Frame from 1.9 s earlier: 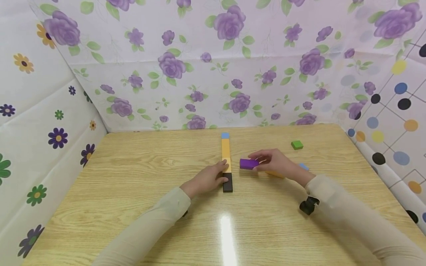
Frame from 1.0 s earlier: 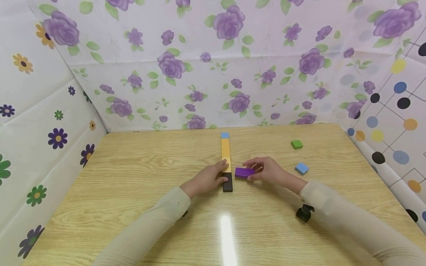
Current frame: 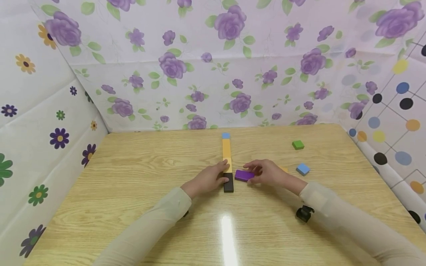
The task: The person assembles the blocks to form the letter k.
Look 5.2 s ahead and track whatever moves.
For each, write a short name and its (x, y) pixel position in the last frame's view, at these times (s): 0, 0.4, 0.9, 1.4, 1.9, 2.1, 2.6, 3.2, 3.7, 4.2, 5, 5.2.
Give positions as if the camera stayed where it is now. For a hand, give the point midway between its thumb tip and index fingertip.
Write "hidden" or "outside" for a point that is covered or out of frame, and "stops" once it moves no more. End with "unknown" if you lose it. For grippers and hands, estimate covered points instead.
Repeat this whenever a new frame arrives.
yellow rectangular block: (282, 170) (282, 170) (282, 170) (282, 170) (282, 170) (282, 170) (279, 170) (276, 169) (277, 170) (272, 168) (259, 161) (256, 159)
right hand: (243, 174) (245, 176) (244, 176) (244, 176) (244, 176) (244, 175) (258, 162) (271, 167) (272, 169) (268, 166) (256, 158) (253, 157)

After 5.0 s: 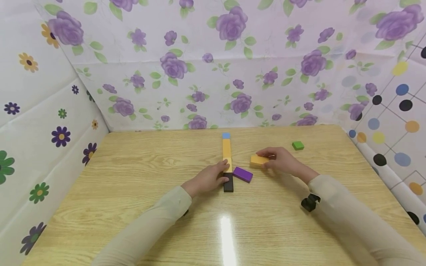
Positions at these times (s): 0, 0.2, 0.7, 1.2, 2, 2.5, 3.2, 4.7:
yellow rectangular block: (260, 160) (256, 159) (250, 157) (245, 157) (241, 159) stops
right hand: (256, 159) (253, 157) (247, 155) (241, 156) (238, 157) (237, 157) (237, 158) (262, 141)

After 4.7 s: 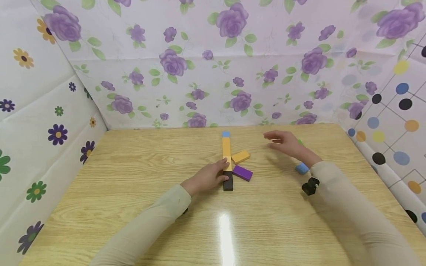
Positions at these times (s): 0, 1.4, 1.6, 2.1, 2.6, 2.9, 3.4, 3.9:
small green block: (300, 142) (297, 143) (297, 144) (297, 145) (292, 144) (288, 144) (279, 147) (271, 151)
right hand: (262, 139) (293, 142) (293, 142) (292, 143) (288, 143) (284, 143) (275, 146) (267, 150)

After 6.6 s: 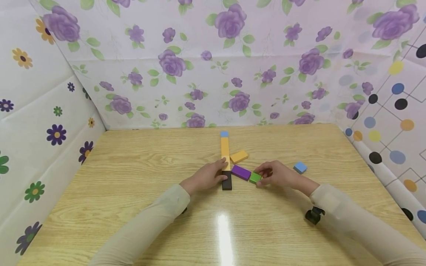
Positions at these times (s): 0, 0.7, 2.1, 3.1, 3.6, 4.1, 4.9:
small blue block: (300, 168) (300, 168) (300, 168) (300, 168) (300, 167) (300, 167) (290, 161)
right hand: (252, 176) (251, 177) (260, 165) (293, 157) (295, 163) (294, 167) (286, 160)

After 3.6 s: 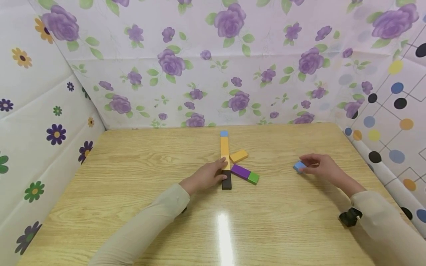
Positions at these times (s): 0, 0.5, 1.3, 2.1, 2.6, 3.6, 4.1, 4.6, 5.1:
small blue block: (300, 166) (300, 166) (289, 160) (276, 153) (267, 149) (253, 149) (250, 150) (250, 151) hidden
right hand: (295, 162) (293, 166) (285, 159) (272, 151) (263, 148) (250, 149) (248, 149) (246, 150) unknown

